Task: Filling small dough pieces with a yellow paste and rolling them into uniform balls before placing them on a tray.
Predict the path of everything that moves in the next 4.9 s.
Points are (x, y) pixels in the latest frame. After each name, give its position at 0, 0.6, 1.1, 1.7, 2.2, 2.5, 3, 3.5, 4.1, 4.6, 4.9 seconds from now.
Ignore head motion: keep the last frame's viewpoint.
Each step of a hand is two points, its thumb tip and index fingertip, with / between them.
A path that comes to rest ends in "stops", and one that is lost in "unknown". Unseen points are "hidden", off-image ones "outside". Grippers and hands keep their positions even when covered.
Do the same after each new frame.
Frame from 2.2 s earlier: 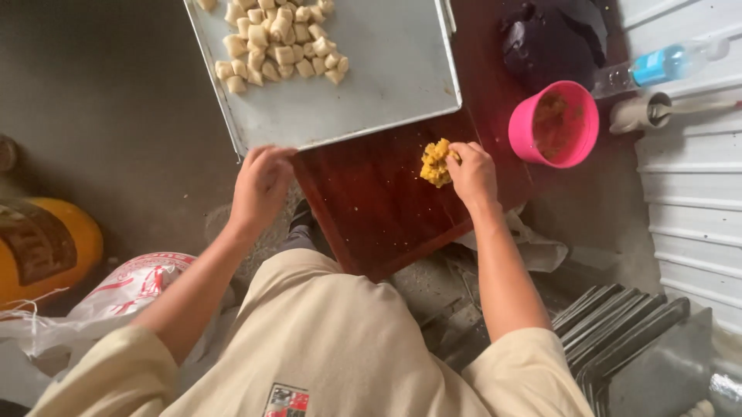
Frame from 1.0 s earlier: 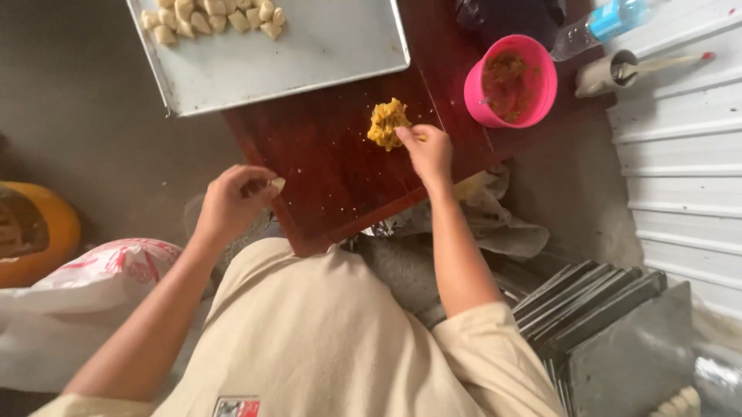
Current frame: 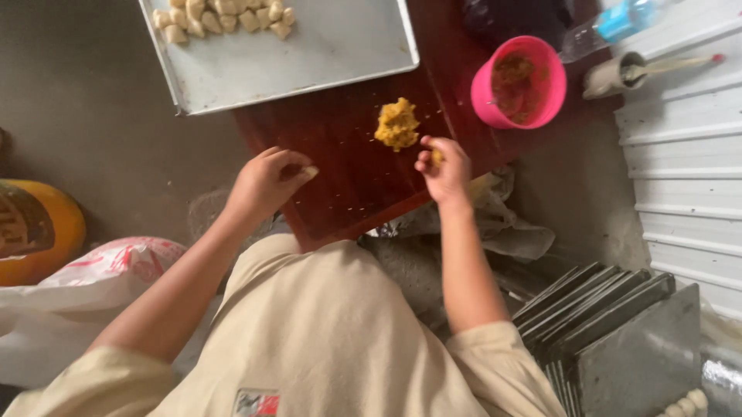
pale dough piece: (307, 174) hidden hidden (338, 156) (370, 161) (411, 172) (448, 218) (445, 235) (428, 220) (421, 207) (433, 222)
small yellow paste ball: (436, 156) (448, 222) (457, 217) (468, 211) (398, 178) (410, 179) (449, 220) (445, 237) (426, 222) (422, 206) hidden
left hand: (312, 174)/(307, 166) (378, 177)/(392, 136) (375, 188)/(391, 151) (340, 146)/(354, 137) (365, 152)/(368, 147) (397, 175)/(406, 167) (443, 222)/(447, 211) (440, 231)/(449, 223) (421, 224)/(442, 202) (412, 209)/(419, 196) (424, 226)/(429, 217)
right hand: (437, 140)/(435, 139) (463, 203)/(450, 210) (512, 232)/(484, 252) (475, 219)/(472, 199) (405, 188)/(407, 174) (413, 189)/(425, 176) (460, 224)/(461, 208) (455, 235)/(456, 223) (436, 210)/(437, 207) (412, 224)/(430, 195) (433, 230)/(440, 221)

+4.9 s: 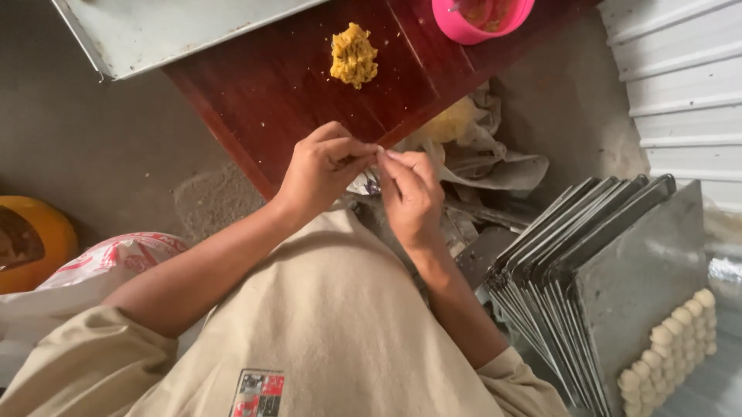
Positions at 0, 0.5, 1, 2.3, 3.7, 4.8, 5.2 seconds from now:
pale dough piece: (378, 154) (354, 140) (326, 124) (371, 164) (296, 103) (618, 323) (672, 356)
left hand: (370, 161)/(373, 149) (380, 186)/(378, 167) (339, 146)/(337, 140) (366, 165)/(355, 122) (248, 93)/(229, 41) (325, 156)/(328, 136) (296, 139)/(288, 110)
right hand: (381, 162)/(382, 150) (377, 168)/(393, 133) (350, 146)/(348, 131) (363, 172)/(371, 145) (300, 118)/(306, 106) (596, 321)/(610, 326) (512, 182)/(514, 179)

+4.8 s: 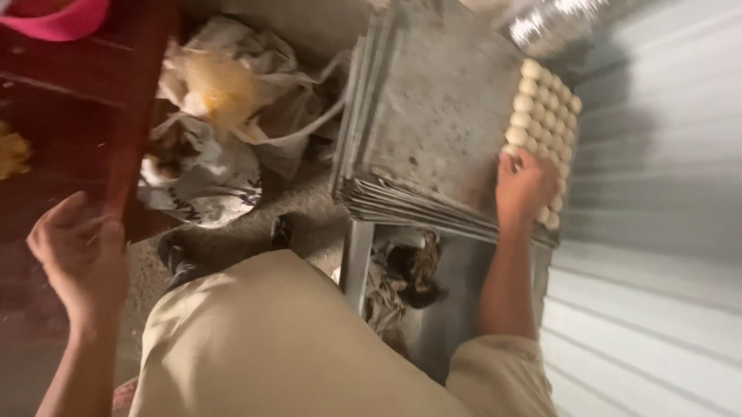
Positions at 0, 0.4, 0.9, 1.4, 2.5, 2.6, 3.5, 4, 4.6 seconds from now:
pale dough piece: (510, 152) (555, 151) stops
pale dough piece: hidden hidden hidden hidden hidden hidden hidden (47, 250) (13, 214)
small yellow paste ball: hidden hidden hidden (17, 127) hidden hidden (162, 187) (110, 181) (29, 221)
left hand: (110, 228)/(85, 212) (54, 240)/(12, 223) outside outside (17, 207)/outside (60, 212)/(12, 162) (29, 243)/outside (34, 251)/(40, 243) (6, 225)/(18, 209)
right hand: (509, 160)/(522, 155) (257, 119)/(254, 115) outside/(4, 121) (14, 130)/(8, 117) (203, 121)/(198, 154) (223, 121)/(222, 158) (161, 162)/(150, 174) (117, 184)/(98, 160) (44, 222)/(39, 204)

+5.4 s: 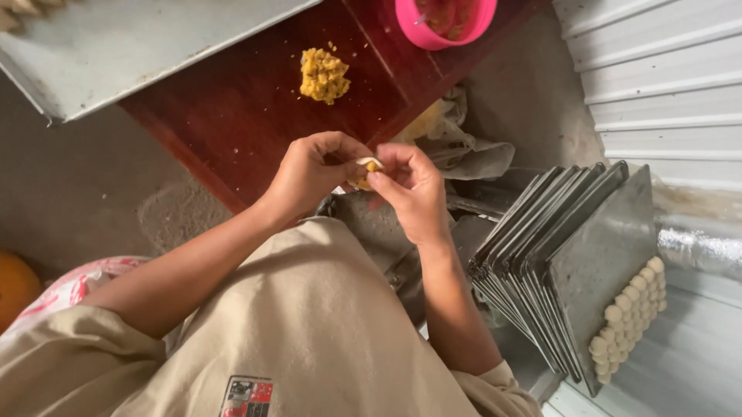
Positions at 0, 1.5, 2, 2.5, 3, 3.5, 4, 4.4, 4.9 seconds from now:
pale dough piece: (369, 163) (317, 170) (275, 155) (304, 165) (334, 175) (343, 176) (265, 157) (258, 138) (254, 136)
left hand: (365, 164)/(366, 160) (310, 175)/(304, 175) (272, 160)/(271, 157) (312, 188)/(303, 172) (325, 179)/(323, 171) (335, 192)/(336, 183) (272, 163)/(242, 106) (226, 127)/(196, 74) (154, 118)/(130, 82)
right hand: (373, 173)/(378, 158) (322, 183)/(319, 170) (282, 166)/(279, 158) (316, 156)/(328, 129) (336, 190)/(336, 172) (352, 183)/(343, 165) (268, 167)/(260, 142) (247, 148)/(258, 124) (243, 147)/(276, 111)

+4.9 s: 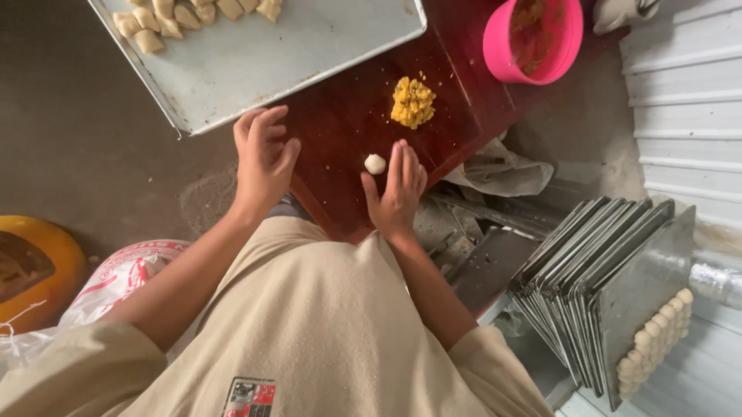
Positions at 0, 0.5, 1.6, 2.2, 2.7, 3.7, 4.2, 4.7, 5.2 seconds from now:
pale dough piece: (374, 164) (366, 156) (616, 323) (651, 369) stops
small yellow paste ball: hidden hidden hidden hidden hidden (428, 131) (432, 111) (438, 133) (444, 152)
left hand: (296, 142)/(284, 109) (291, 142)/(282, 109) (413, 200)/(420, 181) (360, 181)/(359, 160) (206, 144)/(196, 119) outside (312, 155)/(316, 134) (360, 96)/(364, 54) (328, 166)/(325, 135)
right hand: (364, 174)/(397, 144) (364, 172)/(378, 144) (607, 319)/(621, 325) (517, 204)/(525, 193) (400, 111)/(406, 84) (430, 108)/(424, 112) (437, 101)/(431, 99) (470, 134)/(456, 157) (459, 128)/(445, 136)

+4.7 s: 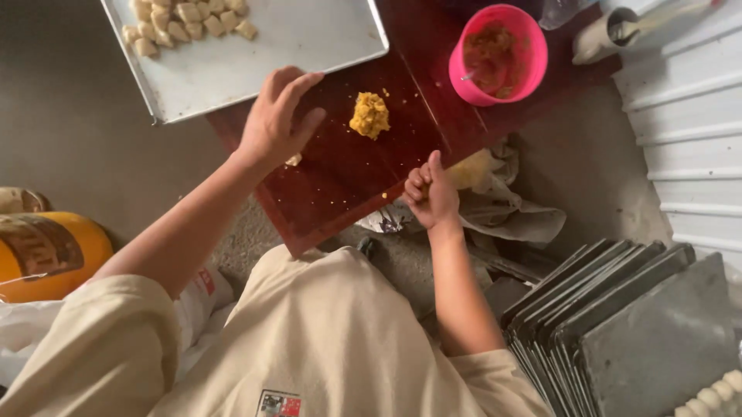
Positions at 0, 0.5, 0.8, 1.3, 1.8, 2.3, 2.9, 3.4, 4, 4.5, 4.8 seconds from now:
pale dough piece: (293, 159) (285, 169) (292, 170) (301, 170) (310, 170) (319, 163) (411, 196) (431, 233) (369, 195) (334, 174) (339, 176)
small yellow paste ball: (411, 154) (418, 173) (434, 194) (462, 209) (429, 199) (343, 171) (405, 194) (423, 224) hidden hidden hidden
left hand: (320, 111)/(317, 71) (297, 178)/(293, 148) (358, 180)/(366, 137) (383, 175)/(391, 130) (314, 144)/(320, 130) (321, 159)/(323, 150) (402, 200)/(404, 191) (413, 234)/(433, 207) (363, 206)/(370, 183) (333, 187)/(342, 173) (341, 188)/(344, 177)
right hand: (441, 155)/(429, 178) (432, 151)/(419, 158) (459, 165)/(439, 182) (476, 203)/(473, 195) (448, 193)/(431, 184) (351, 178)/(353, 164) (409, 203)/(412, 198) (442, 219)/(435, 210) (374, 202)/(377, 184) (345, 186)/(363, 158) (364, 184)/(362, 163)

